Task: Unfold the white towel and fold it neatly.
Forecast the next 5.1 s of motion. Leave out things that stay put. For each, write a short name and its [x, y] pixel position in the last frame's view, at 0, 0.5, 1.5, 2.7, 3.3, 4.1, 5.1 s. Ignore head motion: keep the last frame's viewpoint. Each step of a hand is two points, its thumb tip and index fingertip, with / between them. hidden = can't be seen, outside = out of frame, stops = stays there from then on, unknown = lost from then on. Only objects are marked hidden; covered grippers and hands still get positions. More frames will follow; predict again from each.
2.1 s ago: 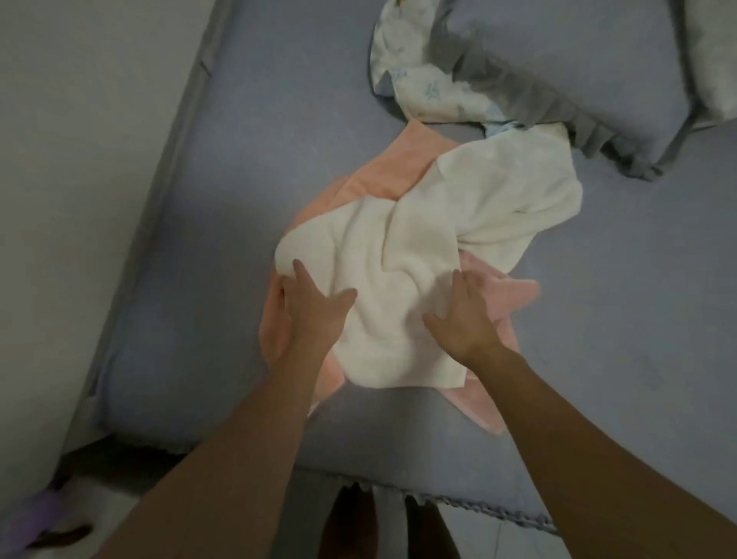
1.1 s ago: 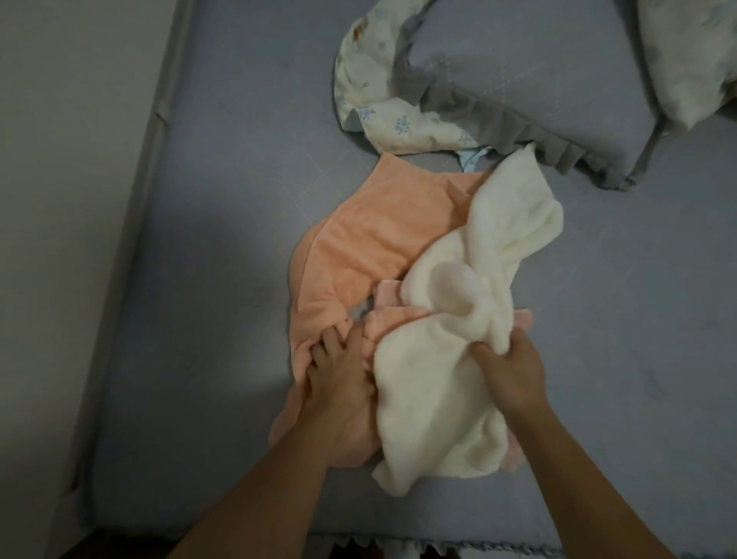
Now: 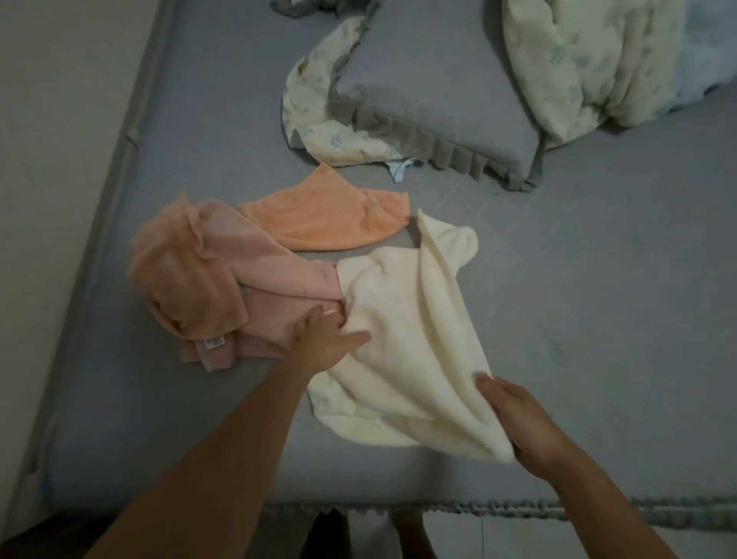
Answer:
white towel: [405, 340] [437, 369] [501, 340] [517, 307] [505, 315] [533, 339] [524, 371]
left hand: [368, 331]/[347, 321] [384, 384]/[397, 380] [401, 413]/[410, 408] [432, 235]/[426, 237] [414, 287]/[414, 295] [441, 412]/[443, 417] [412, 283]/[409, 286]
right hand: [473, 377]/[457, 383] [502, 388]/[496, 396] [610, 413]/[610, 427] [614, 279]/[619, 282] [585, 316]/[591, 323] [663, 390]/[663, 390] [591, 289]/[591, 296]

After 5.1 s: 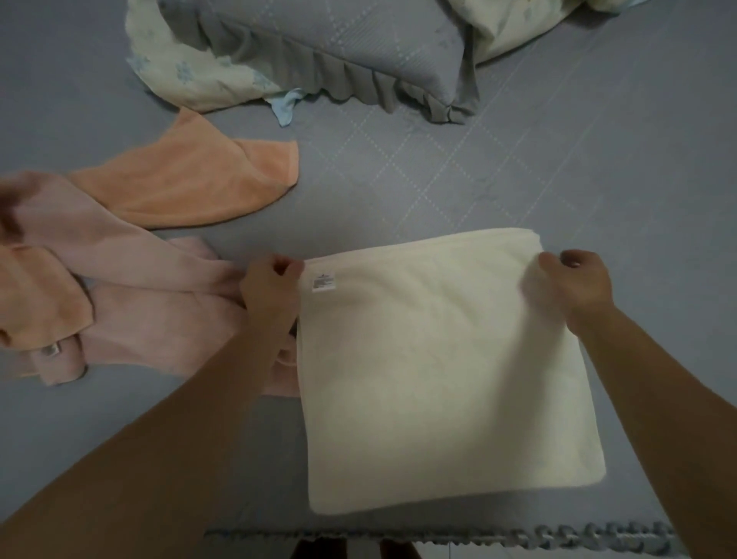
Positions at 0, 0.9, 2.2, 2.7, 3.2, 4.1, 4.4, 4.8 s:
white towel: [443, 371] [458, 331] [451, 346] [456, 349] [461, 295] [442, 280] [444, 277] [439, 285]
left hand: [297, 262]/[295, 266] [331, 215]/[338, 206] [305, 460]/[312, 439] [314, 446]/[317, 433] [303, 233]/[303, 236] [370, 262]/[357, 222] [339, 250]/[302, 215] [348, 351]/[343, 343]
right hand: [541, 254]/[543, 264] [595, 229]/[595, 235] [569, 484]/[576, 475] [581, 488]/[573, 471] [622, 267]/[618, 280] [504, 277]/[523, 235] [563, 280]/[599, 277] [565, 221]/[582, 212]

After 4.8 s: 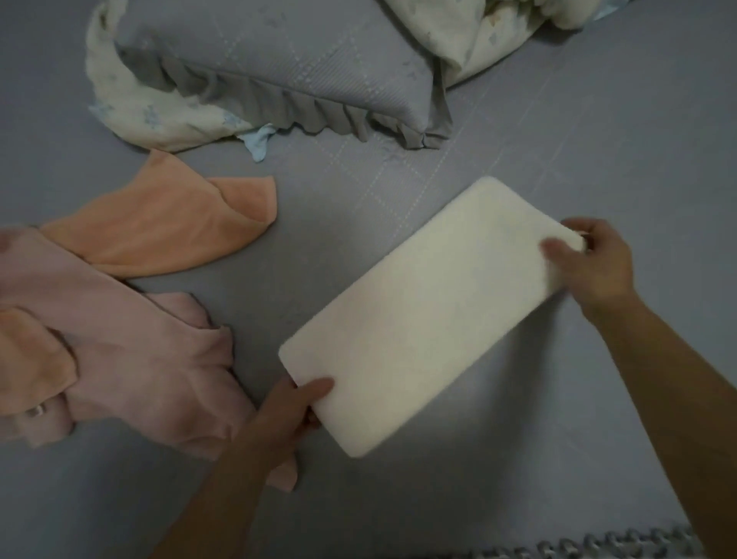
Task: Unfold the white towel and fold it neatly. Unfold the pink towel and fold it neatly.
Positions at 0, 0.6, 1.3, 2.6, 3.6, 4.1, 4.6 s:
white towel: [426, 313] [406, 350] [427, 402] [437, 348] [451, 320] [459, 318] [459, 318]
pink towel: [138, 352] [138, 352] [138, 352] [138, 352] [138, 352] [138, 352] [121, 358]
left hand: [341, 388]/[335, 376] [316, 438]/[309, 420] [338, 525]/[336, 487] [436, 336]/[432, 294] [386, 329]/[383, 342] [260, 421]/[264, 405] [82, 390]/[87, 389]
right hand: [545, 242]/[561, 231] [388, 475]/[387, 458] outside/[466, 538] [449, 349]/[467, 303] [517, 335]/[516, 340] [400, 450]/[415, 393] [135, 374]/[155, 338]

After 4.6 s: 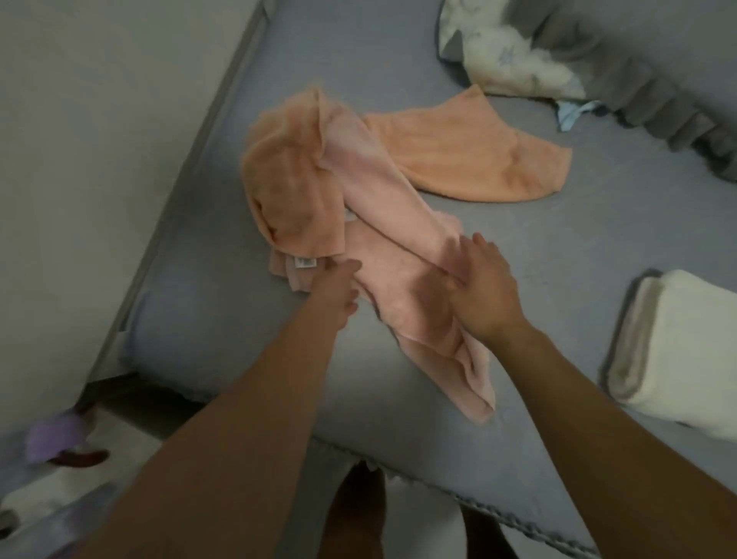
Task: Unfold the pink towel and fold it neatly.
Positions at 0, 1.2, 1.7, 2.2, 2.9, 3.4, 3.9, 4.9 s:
pink towel: [397, 254] [367, 177] [357, 279] [346, 285] [336, 294] [360, 283] outside [461, 359]
left hand: [365, 265]/[357, 266] [289, 196]/[281, 199] [297, 325]/[302, 341] [256, 310]/[277, 308] [230, 310]/[246, 300] [221, 286]/[240, 273] unknown
right hand: [445, 272]/[458, 250] [515, 241]/[516, 233] [422, 322]/[441, 312] [396, 310]/[428, 302] [407, 298]/[419, 288] [444, 257]/[433, 266] unknown

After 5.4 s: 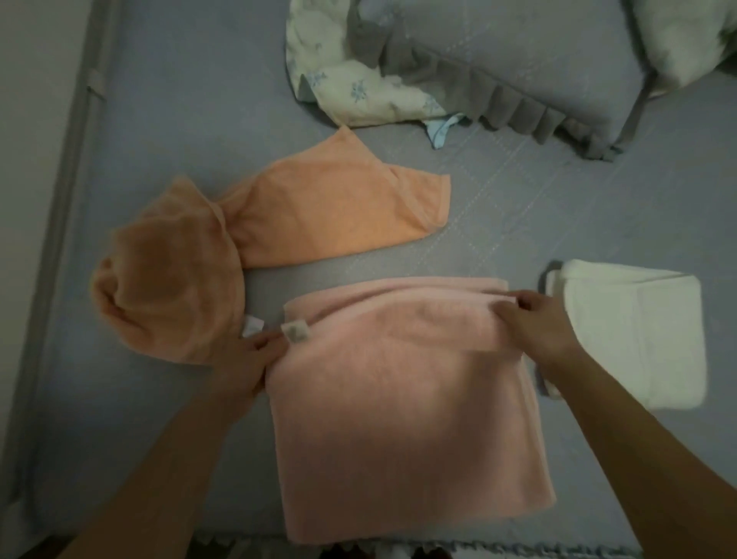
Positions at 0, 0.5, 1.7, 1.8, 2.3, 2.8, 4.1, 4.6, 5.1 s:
pink towel: [409, 409] [405, 403] [407, 401] [407, 405] [407, 406] [403, 404] [447, 409] [447, 417] [421, 405]
left hand: [289, 340]/[295, 335] [298, 304]/[297, 304] [285, 292]/[285, 292] [281, 293]/[281, 279] [335, 388]/[326, 348] [395, 471]/[387, 421] [475, 269]/[469, 266] [504, 278]/[496, 274] [452, 400]/[450, 357]
right hand: [498, 305]/[497, 307] [494, 289]/[494, 288] [515, 277]/[516, 281] [516, 281]/[517, 276] [486, 342]/[517, 303] [417, 368]/[433, 319] [537, 446]/[532, 456] [550, 506]/[549, 514] [503, 470]/[510, 422]

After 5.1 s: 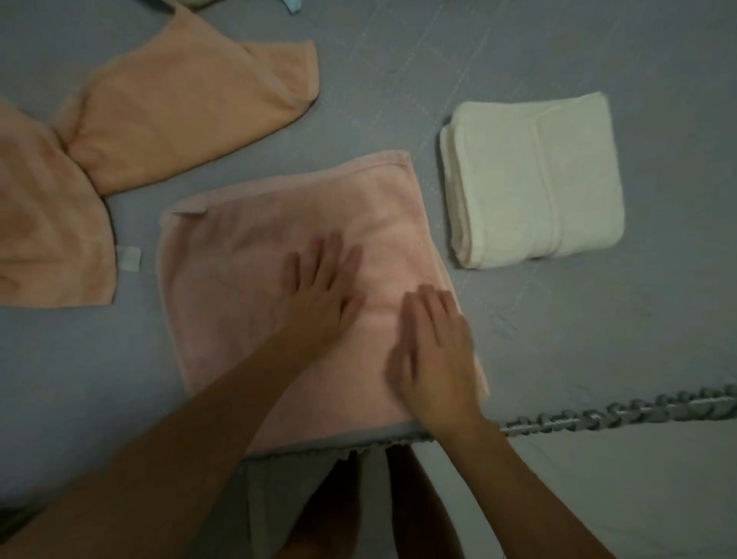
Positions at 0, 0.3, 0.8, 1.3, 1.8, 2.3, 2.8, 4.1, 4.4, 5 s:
pink towel: [317, 300] [316, 309] [310, 307] [316, 309] [274, 315] [297, 289] [290, 290] [298, 292] [300, 293] [284, 306]
left hand: [358, 292]/[351, 249] [295, 293]/[289, 250] [217, 365]/[179, 330] [201, 440]/[208, 441] [87, 424]/[110, 393] [121, 259]/[131, 265] [187, 279]/[157, 271] [198, 291]/[173, 258] [239, 296]/[224, 253] [181, 341]/[190, 336]
right hand: [410, 348]/[414, 298] [351, 269]/[356, 222] [428, 350]/[456, 308] [463, 390]/[469, 395] [457, 296]/[436, 294] [397, 209]/[416, 215] [383, 231]/[398, 180] [367, 273]/[391, 220] [304, 318]/[314, 264] [193, 442]/[202, 345]

